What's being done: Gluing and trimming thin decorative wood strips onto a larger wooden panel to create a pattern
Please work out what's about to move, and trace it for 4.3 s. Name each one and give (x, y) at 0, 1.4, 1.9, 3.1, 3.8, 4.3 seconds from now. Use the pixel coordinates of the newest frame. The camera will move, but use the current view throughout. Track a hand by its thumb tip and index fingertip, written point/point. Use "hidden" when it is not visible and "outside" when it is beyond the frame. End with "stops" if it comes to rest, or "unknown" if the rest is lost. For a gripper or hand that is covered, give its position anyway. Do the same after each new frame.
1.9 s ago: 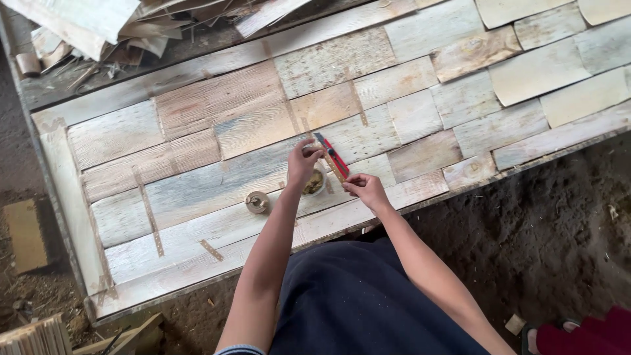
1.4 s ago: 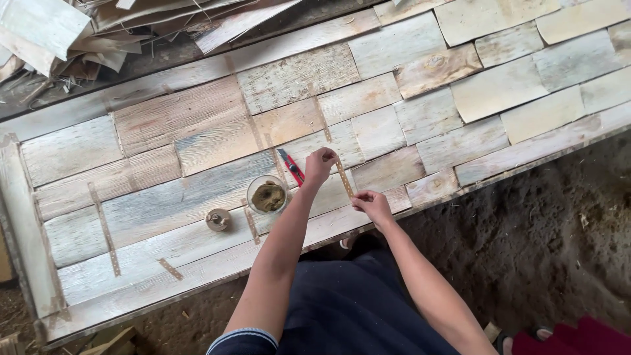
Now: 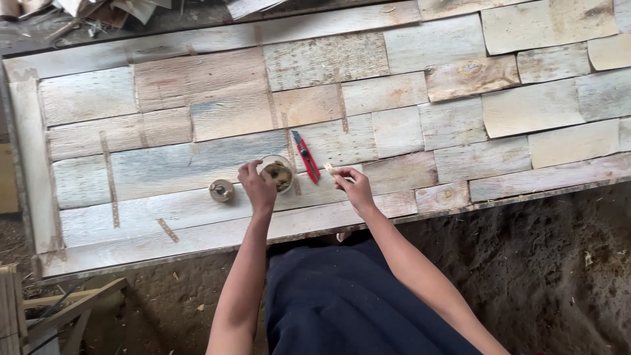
perforated brown paper tape strip: (333, 172) (247, 173) (244, 172) stops
left hand: (263, 175)/(262, 164) (269, 197)/(265, 172) stops
right hand: (335, 176)/(336, 172) (272, 174)/(270, 175) (268, 180)/(269, 182) (273, 178)/(271, 183) stops

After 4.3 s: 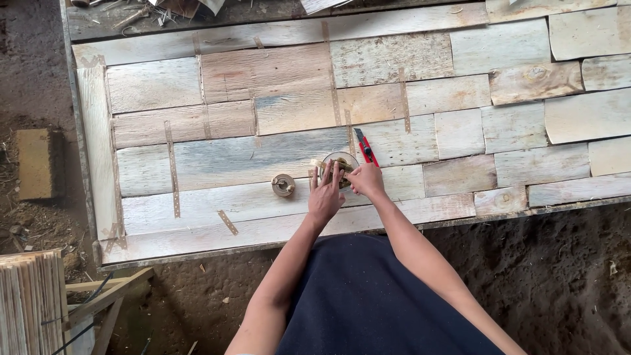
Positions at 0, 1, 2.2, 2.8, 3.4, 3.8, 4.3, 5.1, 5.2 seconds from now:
perforated brown paper tape strip: (319, 165) (353, 181) (416, 190) (434, 187) (445, 185) (447, 182) (451, 178) (454, 175) (461, 172)
left hand: (342, 196)/(341, 168) (341, 196)/(339, 166) (397, 188)/(401, 182) (424, 188)/(428, 186) (433, 191)/(430, 174) (439, 190)/(430, 174) (448, 179)/(428, 164) stops
right hand: (348, 178)/(349, 180) (365, 189)/(365, 188) (426, 175)/(425, 192) (442, 177)/(443, 190) (456, 171)/(467, 186) (458, 154)/(455, 156) (462, 174)/(458, 170) (464, 172)/(462, 169) (467, 171)/(465, 168)

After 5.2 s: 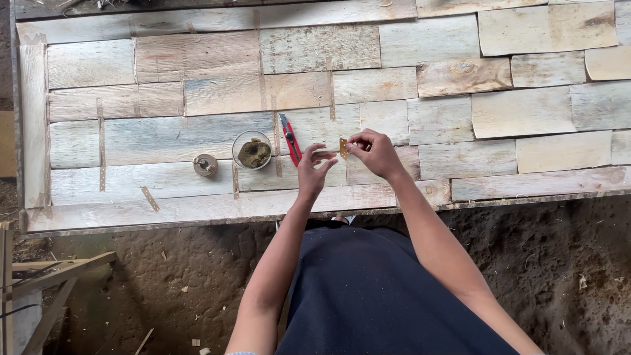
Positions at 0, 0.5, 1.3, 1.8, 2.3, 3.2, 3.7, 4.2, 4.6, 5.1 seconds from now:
perforated brown paper tape strip: (343, 148) (341, 151) (342, 155) (349, 158) (347, 167) stops
left hand: (339, 160)/(325, 146) (344, 168)/(335, 149) (344, 169)/(337, 151) (346, 184)/(336, 172) (347, 190)/(334, 185) (347, 189)/(336, 186) (346, 189)/(336, 186) (345, 188)/(336, 187) (346, 185)/(338, 187) (341, 181)/(337, 185)
right hand: (348, 147)/(347, 144) (346, 149)/(347, 147) (346, 151)/(346, 149) (354, 143)/(353, 140) (348, 151)/(348, 148) (346, 149)/(347, 146) (347, 148)/(348, 146) (347, 147)/(351, 144) (347, 147)/(350, 149) (349, 187)/(348, 188)

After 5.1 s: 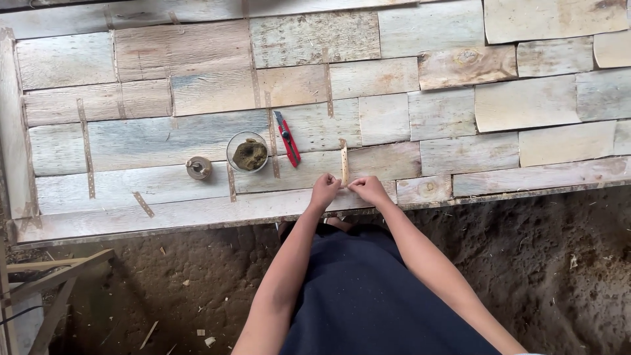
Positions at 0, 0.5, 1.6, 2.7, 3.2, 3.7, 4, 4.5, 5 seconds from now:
left hand: (341, 180)/(337, 184) (339, 183)/(336, 184) (332, 161)/(344, 145) (330, 171)/(344, 157) (328, 180)/(345, 168) (328, 191)/(347, 182) (329, 197)/(347, 186) (335, 206)/(349, 189) (342, 201)/(349, 191)
right hand: (349, 187)/(348, 187) (350, 189)/(349, 189) (346, 187)/(347, 188) (348, 186)/(347, 188) (350, 189)/(350, 188) (350, 188)/(349, 187) (351, 188)/(348, 190) (361, 190)/(346, 180) (350, 183)/(340, 166)

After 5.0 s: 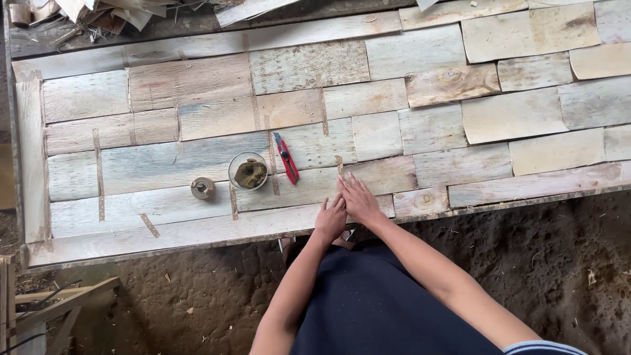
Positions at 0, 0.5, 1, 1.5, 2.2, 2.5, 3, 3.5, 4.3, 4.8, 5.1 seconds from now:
roll of brown paper tape: (203, 188) (203, 188) (203, 188) (203, 188) (203, 188) (203, 188) (203, 188) (201, 189) (208, 181) (242, 192) (270, 194)
clear bowl with brown sponge: (248, 172) (248, 172) (248, 172) (248, 172) (248, 172) (248, 172) (248, 172) (244, 174) (266, 166) (305, 174) (328, 181)
red utility knife: (286, 159) (286, 159) (286, 159) (286, 159) (286, 159) (286, 159) (286, 159) (286, 159) (246, 162) (250, 157) (250, 157)
left hand: (341, 215)/(348, 205) (342, 216)/(348, 207) (342, 216)/(350, 206) (340, 216)/(348, 206) (337, 224)/(345, 214) (324, 215)/(325, 211) (213, 202)/(225, 213) (205, 200)/(191, 172) (207, 186)/(209, 172) (238, 187)/(246, 179) (266, 187)/(275, 183)
right hand: (348, 196)/(337, 180) (346, 191)/(337, 172) (345, 185)/(336, 163) (354, 204)/(340, 186) (351, 203)/(338, 187) (343, 191)/(337, 186) (293, 186)/(288, 186) (248, 179)/(254, 172) (273, 173)/(280, 167) (317, 186)/(323, 179) (346, 189)/(348, 183)

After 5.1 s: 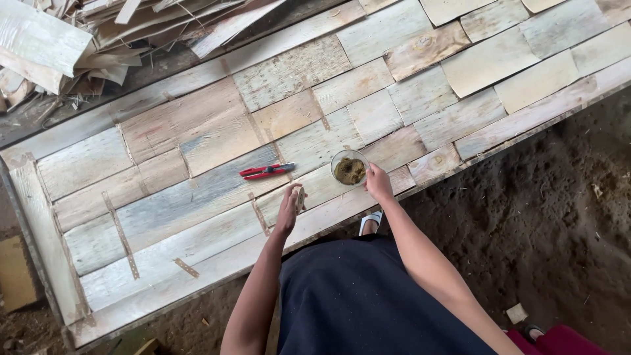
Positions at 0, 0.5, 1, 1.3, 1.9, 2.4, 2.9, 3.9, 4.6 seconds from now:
roll of brown paper tape: (299, 198) (339, 191) (366, 172) (372, 167) (364, 165) (339, 166) (341, 166) (349, 160) (349, 159)
left hand: (296, 191)/(302, 185) (336, 189)/(338, 177) (349, 167)/(361, 168) (363, 167)/(366, 161) (370, 178)/(363, 147) (353, 180)/(330, 146) (347, 185)/(337, 151) (342, 163)/(342, 161) (342, 162)/(342, 163)
right hand: (368, 170)/(367, 165) (372, 157)/(371, 152) (371, 189)/(362, 162) (375, 157)/(369, 164) (367, 155)/(362, 151) (344, 166)/(338, 150) (344, 165)/(343, 151) (344, 162)/(347, 137) (341, 164)/(341, 144)

